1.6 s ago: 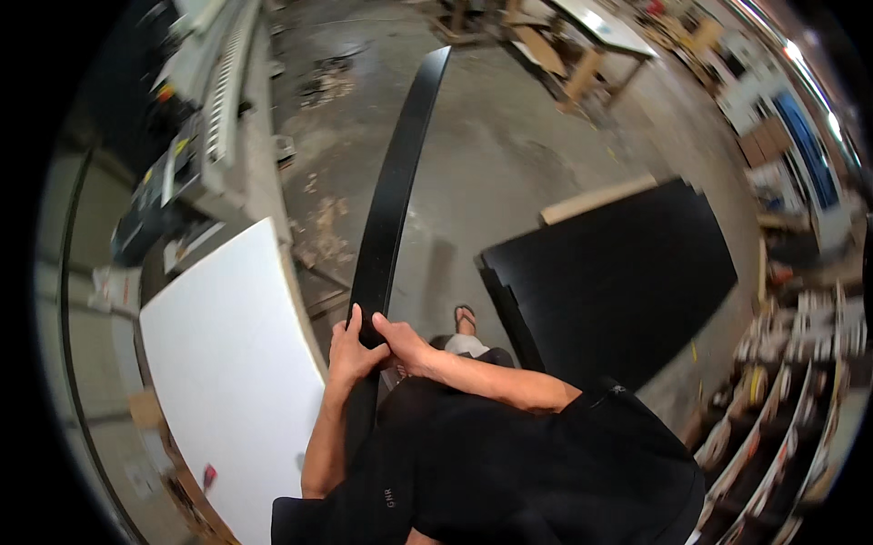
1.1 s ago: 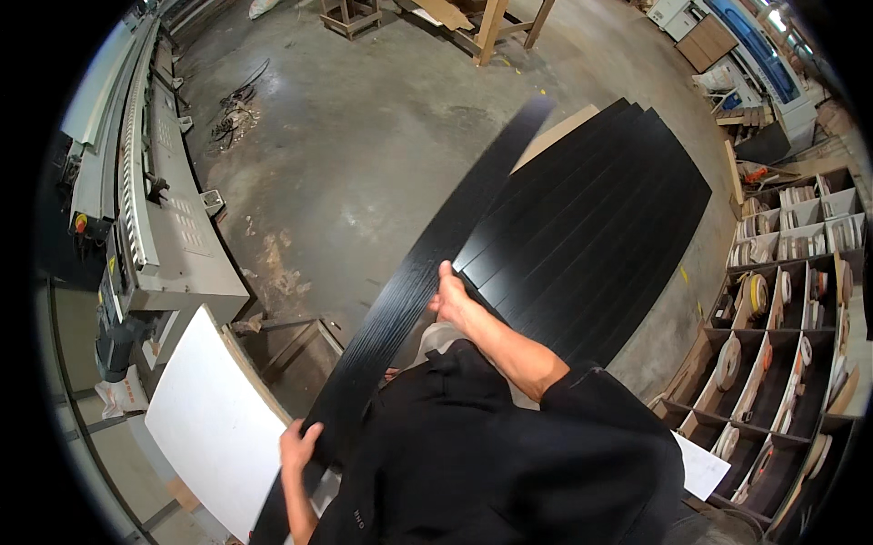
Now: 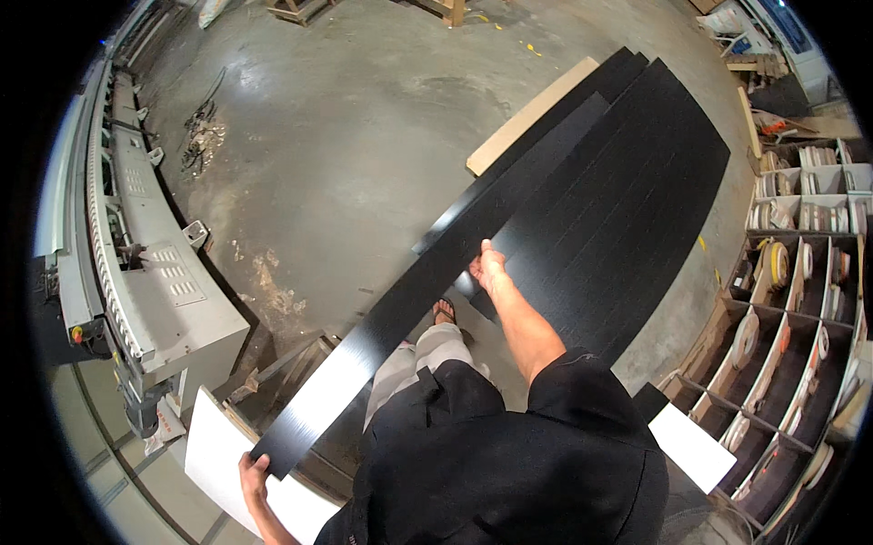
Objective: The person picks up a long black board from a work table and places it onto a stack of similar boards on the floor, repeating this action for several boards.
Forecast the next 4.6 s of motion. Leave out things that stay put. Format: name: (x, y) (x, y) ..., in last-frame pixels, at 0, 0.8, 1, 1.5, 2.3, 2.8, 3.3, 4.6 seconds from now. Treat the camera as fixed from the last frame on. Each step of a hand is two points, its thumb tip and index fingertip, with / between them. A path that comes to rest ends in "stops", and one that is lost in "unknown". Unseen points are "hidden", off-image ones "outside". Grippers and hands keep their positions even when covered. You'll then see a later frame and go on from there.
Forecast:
long black board: (442, 266) (512, 200) (511, 210) (531, 202) (546, 178) stops
left hand: (265, 457)/(261, 451) (413, 295)/(406, 299) (438, 280)/(433, 283) (443, 278)/(441, 278) (464, 364)/(464, 368) (467, 364)/(471, 365) (469, 364)/(473, 367) unknown
right hand: (486, 240)/(477, 250) (437, 405)/(466, 388) (440, 404)/(469, 387) (445, 405)/(473, 385) (466, 406)/(484, 376) (471, 395)/(484, 363) (467, 388)/(470, 364) (479, 288)/(486, 290)

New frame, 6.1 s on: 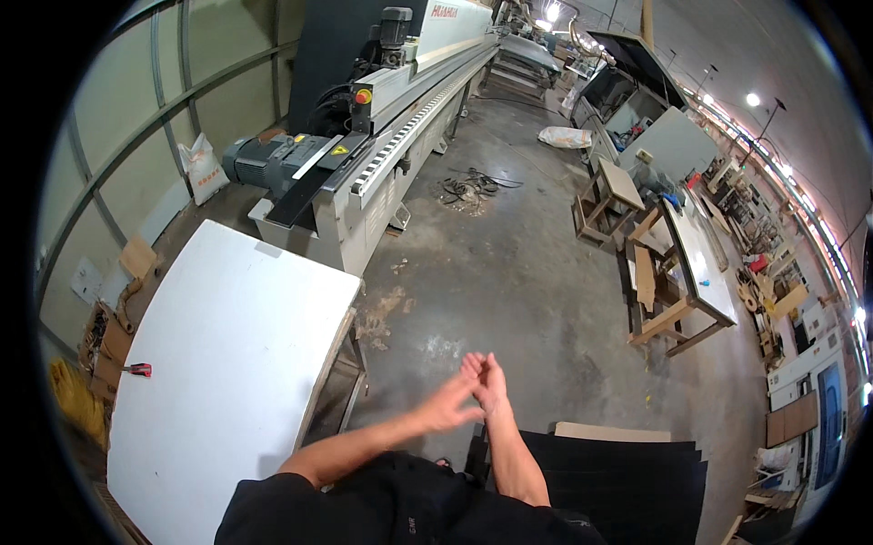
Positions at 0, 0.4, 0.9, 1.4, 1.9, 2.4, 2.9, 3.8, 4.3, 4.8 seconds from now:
long black board: (314, 174) (314, 174) (314, 174) (314, 174) (231, 288) (238, 272) (235, 279) (223, 299) (210, 329) (226, 371)
left hand: (471, 408)/(470, 379) (491, 431)/(490, 411) (478, 447)/(473, 429) (375, 342)/(363, 318) (263, 293)/(238, 261) (266, 284)/(243, 253) (263, 289)/(240, 256) (258, 298)/(237, 262) (229, 349)/(213, 306) (242, 430)/(220, 388)
right hand: (488, 354)/(473, 356) (494, 346)/(483, 344) (477, 361)/(464, 359) (482, 370)/(471, 371) (498, 469)/(491, 474) (478, 466)/(475, 469) (479, 482)/(477, 483) (471, 476)/(468, 478) (460, 457)/(456, 461) (405, 411)/(403, 415)

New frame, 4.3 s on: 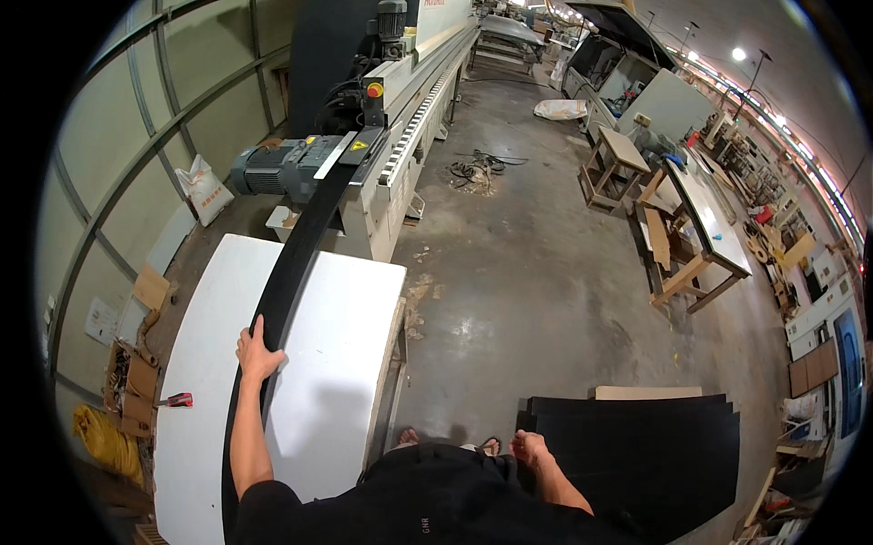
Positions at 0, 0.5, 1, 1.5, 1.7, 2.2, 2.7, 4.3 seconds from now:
long black board: (262, 341) (295, 379) (501, 352) (647, 398) (657, 398) (663, 410) (664, 407) (610, 420)
left hand: (279, 358)/(256, 317) (305, 438)/(276, 399) (400, 439)/(385, 395) (482, 422)/(481, 386) (438, 421)/(431, 407) (283, 346)/(270, 323) (327, 354)/(324, 345) (522, 434)/(511, 435)
right hand: (518, 432)/(514, 436) (464, 393)/(462, 397) (420, 399)/(411, 406) (521, 401)/(512, 400) (566, 405)/(556, 402) (599, 428)/(589, 421) (589, 427)/(582, 426) (462, 492)/(486, 498)

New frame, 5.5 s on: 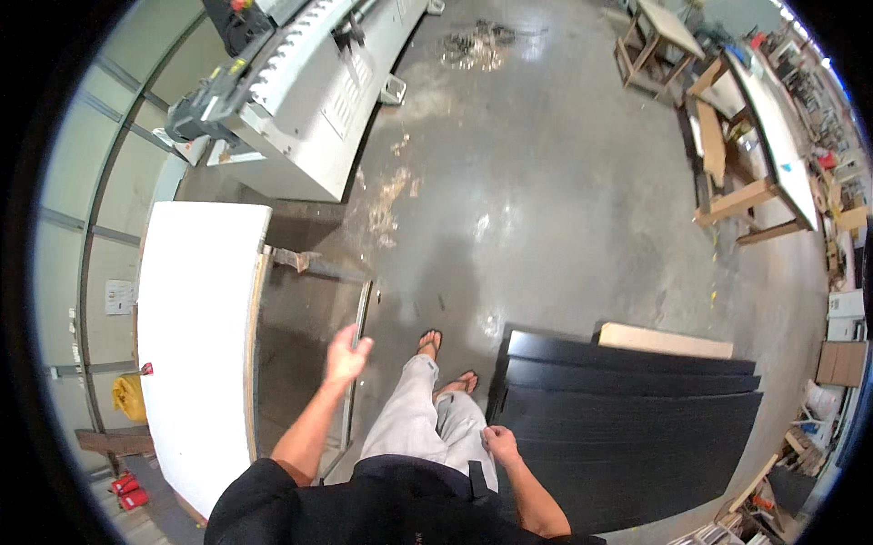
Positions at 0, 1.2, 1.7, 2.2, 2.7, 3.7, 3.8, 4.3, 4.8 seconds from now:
long black board: hidden hidden hidden hidden hidden (178, 168) (178, 168) (178, 191) (178, 217)
left hand: (368, 342)/(357, 327) (288, 272)/(250, 250) (294, 273)/(260, 248) (300, 276)/(271, 250) (301, 277)/(272, 251) (298, 268)/(276, 241) (275, 252)/(255, 231) (210, 232)/(184, 213) (213, 228)/(186, 203)
right hand: (484, 428)/(488, 431) (510, 388)/(507, 393) (479, 387)/(480, 388) (476, 415)/(482, 417) (468, 412)/(472, 413) stops

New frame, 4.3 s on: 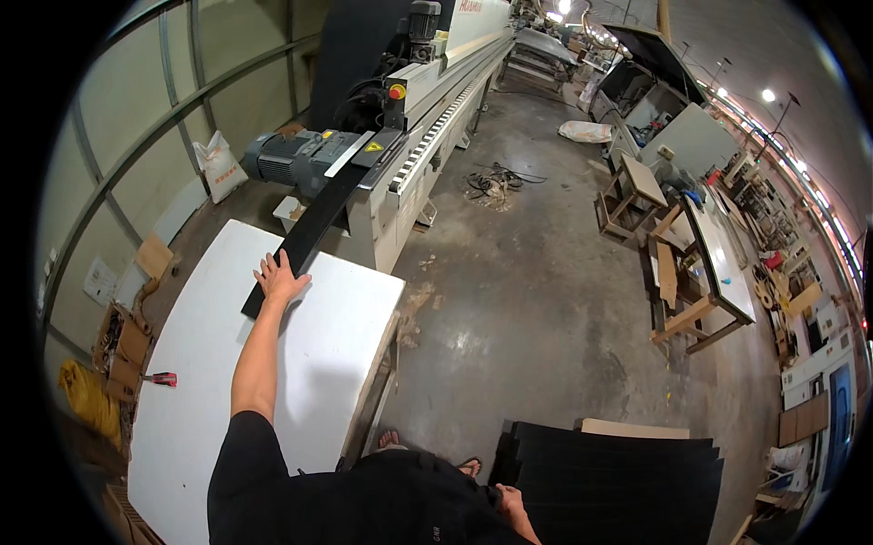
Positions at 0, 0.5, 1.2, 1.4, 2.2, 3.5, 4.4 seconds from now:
long black board: (308, 229) (298, 253) (289, 265) (283, 270) hidden (238, 376) (454, 369)
right hand: (496, 486)/(496, 490) (498, 482)/(497, 485) (495, 485)/(495, 488) (495, 486)/(495, 489) (495, 485)/(494, 488) (491, 466)/(491, 467) (381, 464)/(376, 454)

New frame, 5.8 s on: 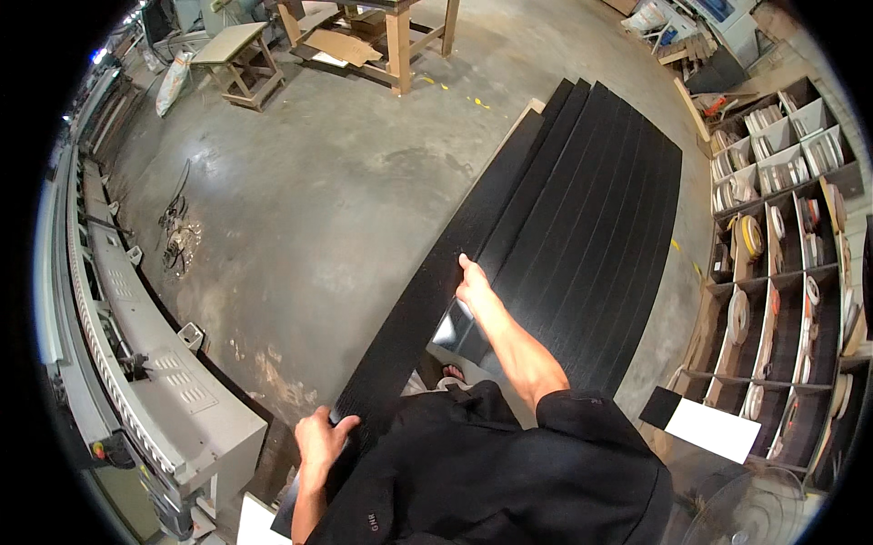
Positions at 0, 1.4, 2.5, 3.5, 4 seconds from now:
long black board: (426, 302) (437, 307) (482, 249) (470, 265) (492, 266)
left hand: (357, 423)/(329, 429) (359, 450)/(333, 454) (411, 351)/(409, 327) (436, 337)/(423, 332) (444, 341)/(440, 348)
right hand: (460, 254)/(448, 257) (458, 297)/(448, 304) (472, 397)/(480, 396) (448, 454)/(476, 444) (466, 451)/(492, 436)

